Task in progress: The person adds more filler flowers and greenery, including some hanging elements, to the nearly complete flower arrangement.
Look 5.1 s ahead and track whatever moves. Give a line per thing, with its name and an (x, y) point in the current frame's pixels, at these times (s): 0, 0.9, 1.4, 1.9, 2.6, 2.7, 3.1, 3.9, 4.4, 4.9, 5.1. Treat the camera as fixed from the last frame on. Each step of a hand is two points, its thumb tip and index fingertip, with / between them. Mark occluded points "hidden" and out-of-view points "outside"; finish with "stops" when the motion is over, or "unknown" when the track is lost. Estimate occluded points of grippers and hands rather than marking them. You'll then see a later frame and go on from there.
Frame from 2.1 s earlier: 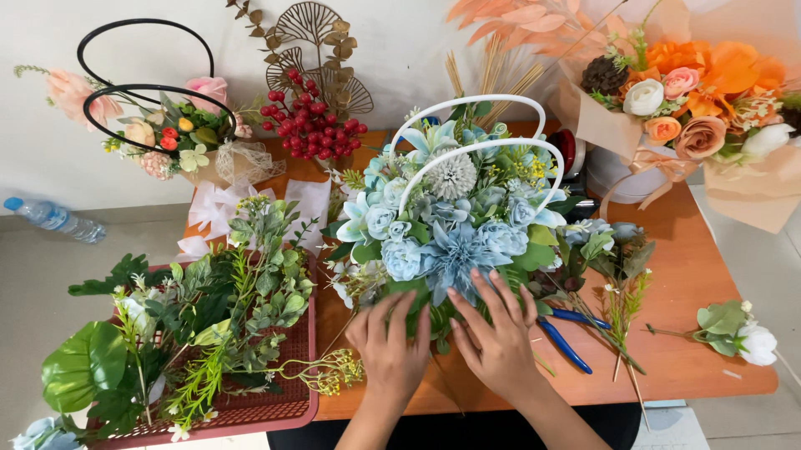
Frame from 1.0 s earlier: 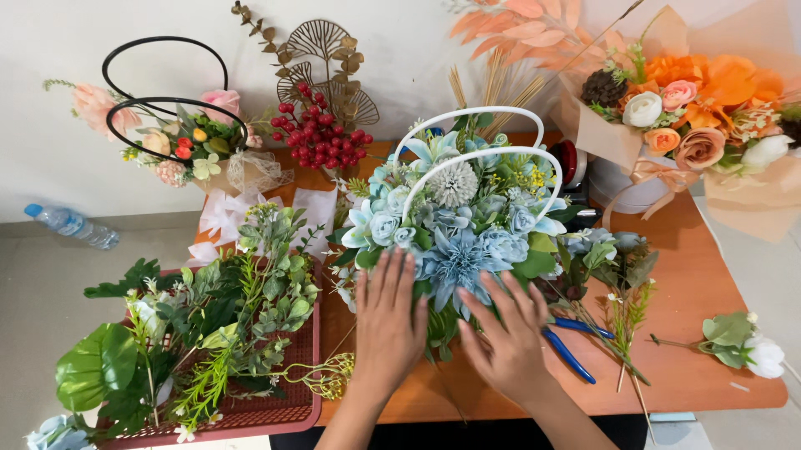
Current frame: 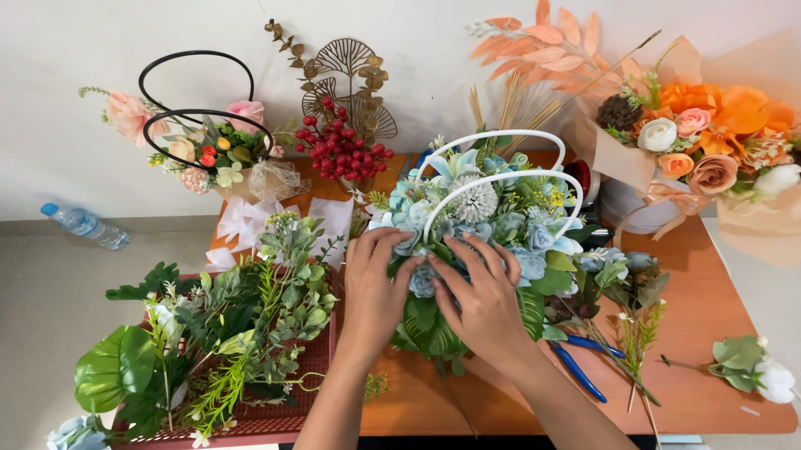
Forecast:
left hand: (421, 257)/(409, 237) (385, 223)/(375, 192) (388, 197)/(392, 185) (386, 226)/(373, 202) (429, 220)/(429, 190) (428, 222)/(431, 192) (404, 217)/(413, 201) (405, 226)/(407, 207) (417, 316)/(415, 299) (420, 366)/(422, 356) (442, 406)/(441, 402)
right hand: (437, 278)/(431, 260) (451, 299)/(445, 279) (621, 251)/(609, 247) (573, 217)/(556, 195) (560, 204)/(553, 187) (555, 206)/(546, 190) (564, 207)/(563, 171) (663, 306)/(663, 297) (624, 342)/(651, 348) (618, 341)/(620, 339) (535, 371)/(535, 366)

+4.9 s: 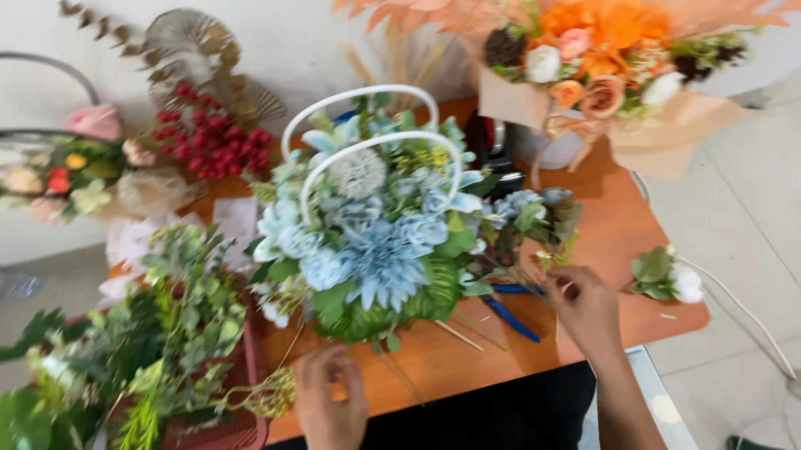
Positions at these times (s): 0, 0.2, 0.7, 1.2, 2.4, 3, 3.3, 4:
long-stemmed yellow-green berry sprig: (268, 394) (268, 394) (268, 394) (279, 400) (285, 340) (296, 348) stops
left hand: (344, 359)/(345, 349) (383, 388)/(382, 385) (245, 433)/(243, 418) (220, 410)/(222, 395) (206, 408)/(192, 386) (125, 378)/(103, 376) (165, 430)/(180, 435) (142, 423)/(142, 427)
right hand: (544, 283)/(546, 281) (468, 332)/(469, 326) (356, 393)/(346, 376) (358, 397)/(349, 381) (418, 369)/(411, 367) (413, 347)/(407, 335) (410, 349)/(405, 338) (402, 348)/(396, 337)

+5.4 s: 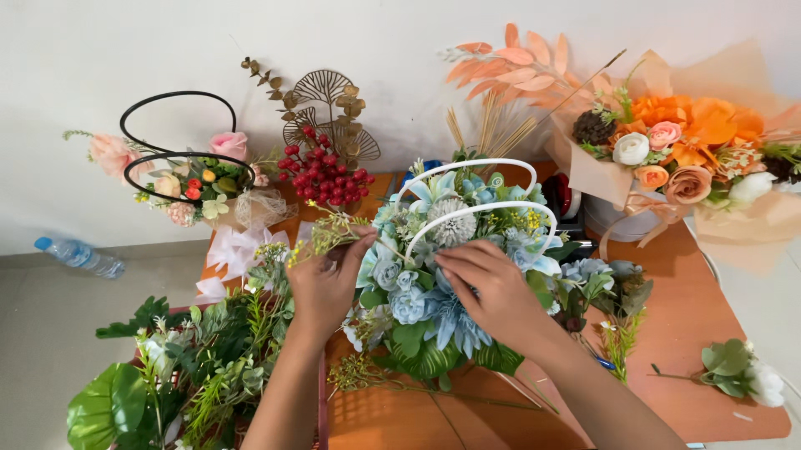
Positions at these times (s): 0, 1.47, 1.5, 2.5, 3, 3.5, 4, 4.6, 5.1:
small leafy filler sprig with yellow buds: (325, 235) (387, 195) (390, 195) (349, 219) (361, 217) (338, 296) (493, 266) (480, 236) (459, 154)
left hand: (371, 232)/(369, 233) (419, 234)/(406, 213) (422, 232)/(408, 211) (373, 258)/(365, 248) (384, 252)/(376, 245) (376, 304)/(394, 304) (469, 256)/(483, 237) (479, 244)/(481, 241) (504, 179)/(495, 172)
right hand: (447, 268)/(436, 259) (427, 244)/(433, 224) (428, 244)/(433, 224) (587, 255)/(582, 253) (534, 237)/(524, 234) (593, 258)/(581, 257) (514, 277)/(510, 256) (573, 267)/(565, 259) (548, 250)/(522, 261)

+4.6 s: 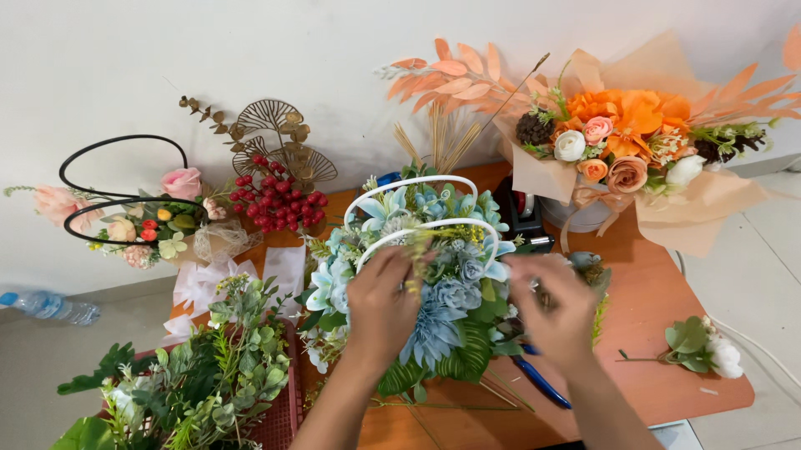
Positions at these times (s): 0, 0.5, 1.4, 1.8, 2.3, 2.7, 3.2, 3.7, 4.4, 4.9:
small leafy filler sprig with yellow buds: (421, 252) (383, 178) (450, 214) (433, 212) (439, 206) (440, 205) (440, 203) (442, 210) (435, 217) (429, 219)
left hand: (421, 260)/(421, 257) (428, 198)/(420, 192) (438, 231)/(433, 221) (438, 243)/(420, 230) (432, 230)/(426, 211) (426, 222)/(426, 215) (421, 224)/(423, 210) (430, 223)/(427, 216) (424, 222)/(423, 219) (419, 222)/(417, 221)
right hand: (513, 273)/(505, 265) (484, 260)/(463, 272) (461, 221)/(455, 208) (435, 227)/(438, 225) (437, 228)/(452, 218) (437, 228)/(446, 212) (435, 227)/(451, 215) (435, 230)/(463, 222) (425, 239)/(453, 223) (440, 227)/(460, 226)

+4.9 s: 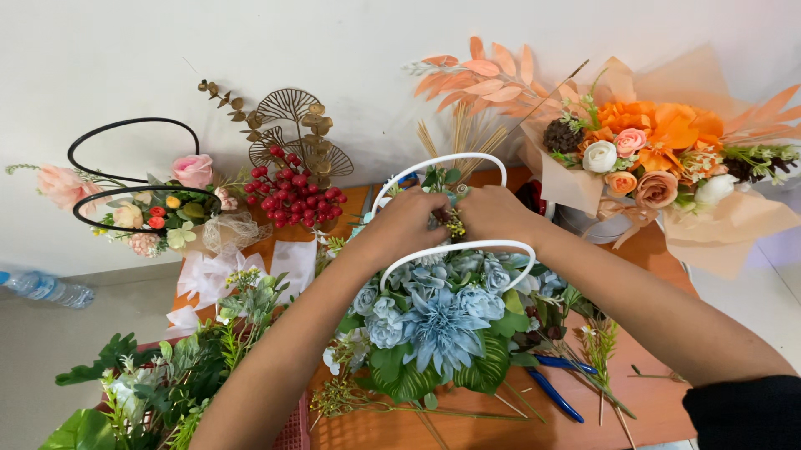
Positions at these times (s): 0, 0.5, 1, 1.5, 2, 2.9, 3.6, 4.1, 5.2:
small leafy filler sprig with yellow buds: (453, 222) (454, 226) (456, 223) (458, 218) (456, 220) (454, 225) (450, 230) (470, 231) (470, 231)
left hand: (446, 227)/(443, 225) (446, 229)/(444, 227) (447, 227)/(440, 226) (448, 222)/(442, 221) (443, 221)/(441, 223) (445, 227)/(445, 228) (443, 236)/(442, 235) (425, 231)/(438, 215) (378, 319)/(357, 270)
right hand: (461, 231)/(483, 232) (469, 230)/(486, 236) (462, 233)/(473, 232) (454, 237)/(465, 231) (451, 239)/(458, 229) (454, 242)/(456, 236) (458, 242)/(458, 239) (500, 222)/(483, 206) (550, 281)/(532, 251)

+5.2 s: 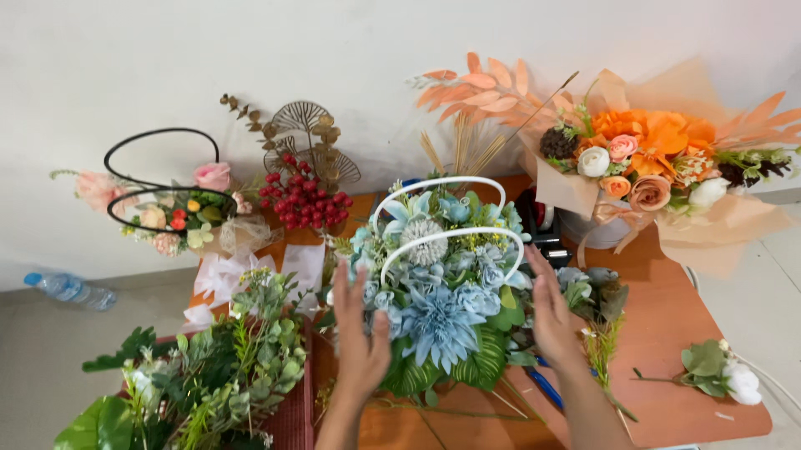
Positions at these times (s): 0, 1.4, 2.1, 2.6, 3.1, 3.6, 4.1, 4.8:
blue flower basket with white handles: (436, 283) (436, 283) (436, 283) (424, 277) (423, 289) (393, 277) (423, 279) (426, 285)
left hand: (377, 309)/(359, 265) (337, 322)/(313, 289) (402, 321)/(325, 265) (386, 214)/(386, 212) (426, 216)/(421, 208) (401, 181)/(398, 181) (433, 214)/(431, 203) (381, 247)/(353, 206)
right hand: (541, 277)/(527, 250) (561, 290)/(549, 262) (534, 277)/(575, 232) (477, 232)/(470, 175) (562, 263)/(563, 229) (535, 372)/(518, 369) (464, 220)/(487, 151) (468, 218)/(446, 168)

